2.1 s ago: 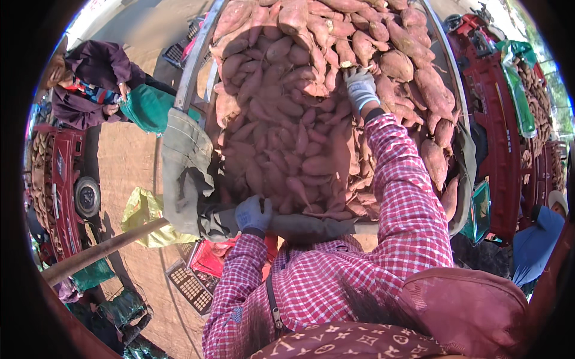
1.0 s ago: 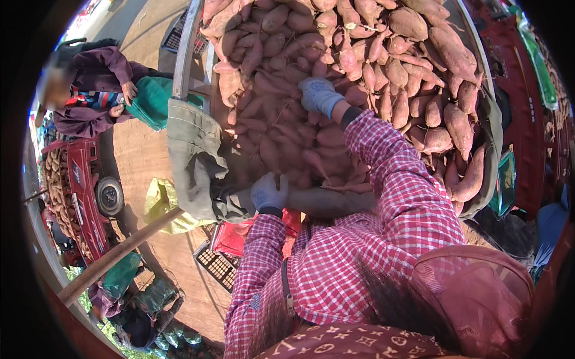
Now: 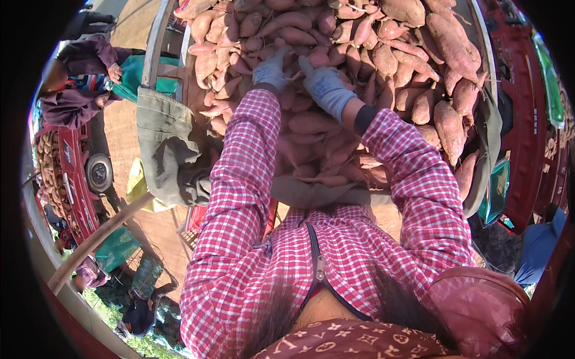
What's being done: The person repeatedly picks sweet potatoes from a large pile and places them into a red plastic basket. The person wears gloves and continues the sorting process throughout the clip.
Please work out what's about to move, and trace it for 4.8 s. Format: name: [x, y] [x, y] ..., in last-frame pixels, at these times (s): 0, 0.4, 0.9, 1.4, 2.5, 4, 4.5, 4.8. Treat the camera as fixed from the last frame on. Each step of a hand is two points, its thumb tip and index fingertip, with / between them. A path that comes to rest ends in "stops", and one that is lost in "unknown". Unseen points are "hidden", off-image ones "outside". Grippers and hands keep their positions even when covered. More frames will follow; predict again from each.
handful of small sweet potatoes: [301, 65] [304, 63] [306, 80] [212, 238] hidden hidden hidden hidden
small slender sweet potato: hidden [252, 75] [208, 217] [209, 219] hidden hidden hidden hidden
left hand: [299, 71]/[289, 50] [253, 82]/[241, 70] [208, 224]/[198, 212] [197, 228]/[198, 215] [246, 197]/[240, 187] [252, 201]/[246, 198] stops
right hand: [309, 80]/[302, 68] [303, 79]/[300, 72] [304, 86]/[295, 74] [213, 238]/[204, 225] [378, 43]/[396, 18] [315, 48]/[316, 36] [278, 32]/[282, 9] [283, 36]/[290, 15]

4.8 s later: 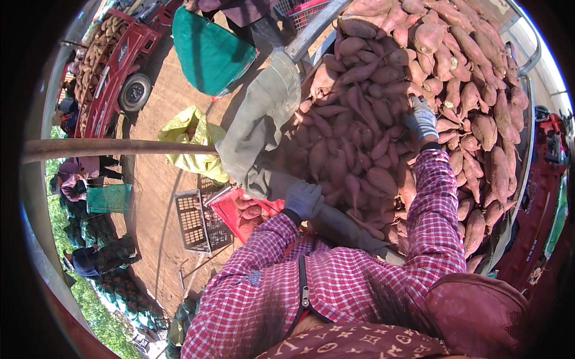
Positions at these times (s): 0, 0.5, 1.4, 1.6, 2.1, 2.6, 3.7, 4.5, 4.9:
pair of tapered sweet potatoes: hidden [411, 129] [389, 193] [300, 205] hidden hidden hidden hidden hidden
plump oval sweet potato: [382, 180] [382, 180] [382, 180] [382, 180] [382, 180] [382, 180] [378, 176] [412, 189] [329, 190]
left hand: [322, 197]/[317, 191] [318, 197]/[317, 187] [311, 179]/[313, 162] [234, 188]/[246, 171] [237, 197]/[241, 192] [331, 185]/[332, 169] [340, 196]/[334, 190] [339, 194]/[336, 180] [349, 202]/[344, 150]
right hand: [404, 107]/[413, 98] [409, 133]/[414, 117] [415, 184]/[405, 174] [303, 207]/[313, 175] [324, 194]/[326, 182] [395, 189]/[412, 169] [381, 187]/[389, 161] [413, 193]/[398, 176] [345, 200]/[344, 176]

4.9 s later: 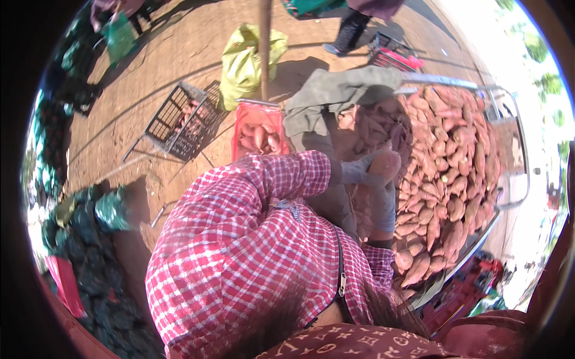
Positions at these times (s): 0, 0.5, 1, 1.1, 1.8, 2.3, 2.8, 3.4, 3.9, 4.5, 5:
plump oval sweet potato: [385, 164] [352, 133] hidden hidden hidden [404, 193] stops
large curved sweet potato: [396, 299] [396, 299] [396, 299] [396, 299] [396, 299] [396, 299] [396, 298] [385, 290] stops
large egg-shaped sweet potato: [374, 281] [374, 281] [374, 281] [374, 281] [374, 281] [374, 281] [374, 281] [374, 281] [368, 273] [367, 269] [368, 264]
large round reddish sweet potato: [369, 301] [369, 301] [369, 301] [369, 301] [369, 301] [369, 301] [369, 301] [369, 301] [365, 293] [375, 287] [373, 283]
left hand: [382, 184]/[391, 154] [357, 146]/[359, 125] [342, 185]/[352, 168] [337, 186]/[350, 171] [336, 181]/[349, 169] [333, 171]/[346, 162] [337, 165]/[342, 151] [360, 261]/[367, 255] [365, 276]/[370, 260] [365, 274]/[371, 257] [365, 271]/[375, 259]
right hand: [377, 181]/[376, 169] [353, 159]/[350, 148] [388, 190]/[397, 184] [387, 201]/[394, 198] [354, 210]/[366, 209] [355, 210]/[366, 211] [385, 291]/[398, 298] [356, 300]/[359, 307] [354, 300]/[355, 297] [369, 299]/[368, 286] [369, 294]/[360, 277]

